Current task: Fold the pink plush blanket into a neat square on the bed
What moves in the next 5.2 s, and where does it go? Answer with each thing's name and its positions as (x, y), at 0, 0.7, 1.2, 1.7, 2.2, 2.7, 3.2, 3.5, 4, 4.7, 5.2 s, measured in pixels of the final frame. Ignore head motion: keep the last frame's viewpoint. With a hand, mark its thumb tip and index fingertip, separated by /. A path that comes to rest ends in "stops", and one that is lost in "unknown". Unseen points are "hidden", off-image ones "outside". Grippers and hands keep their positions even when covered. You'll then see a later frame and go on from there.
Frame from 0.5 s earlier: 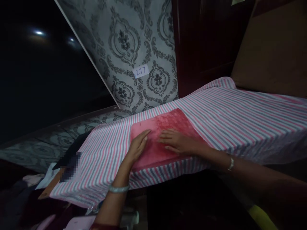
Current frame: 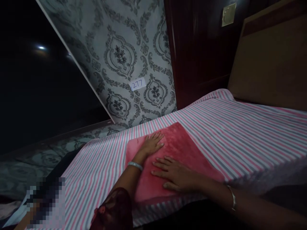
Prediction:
folded pink plush blanket: (168, 160) (168, 160) (168, 160) (168, 160) (168, 160) (168, 160) (168, 160) (168, 160) (165, 161) (164, 161) (162, 152)
left hand: (163, 144)/(164, 136) (170, 134)/(171, 129) (178, 132)/(178, 126) (177, 130)/(175, 124) (151, 147)/(153, 140) (141, 141)/(142, 138) (139, 149)/(136, 142) (146, 179)/(143, 165) (130, 174)/(124, 168) (134, 166)/(136, 164) (123, 152)/(118, 140)
right hand: (162, 189)/(151, 173) (171, 175)/(163, 164) (179, 180)/(167, 162) (178, 178)/(168, 164) (153, 192)/(141, 181) (150, 198)/(136, 185) (149, 192)/(140, 182) (177, 167)/(171, 154) (201, 150)/(201, 154) (192, 147)/(193, 146) (190, 135)/(192, 118)

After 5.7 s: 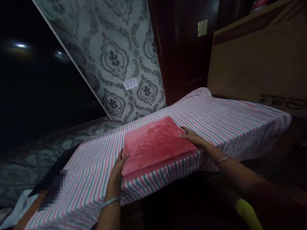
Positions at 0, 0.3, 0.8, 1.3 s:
left hand: (130, 152)/(125, 148) (130, 154)/(124, 148) (137, 157)/(124, 151) (142, 160)/(130, 152)
right hand: (177, 135)/(180, 127) (177, 133)/(177, 127) (180, 127)/(178, 115) (198, 129)/(198, 125)

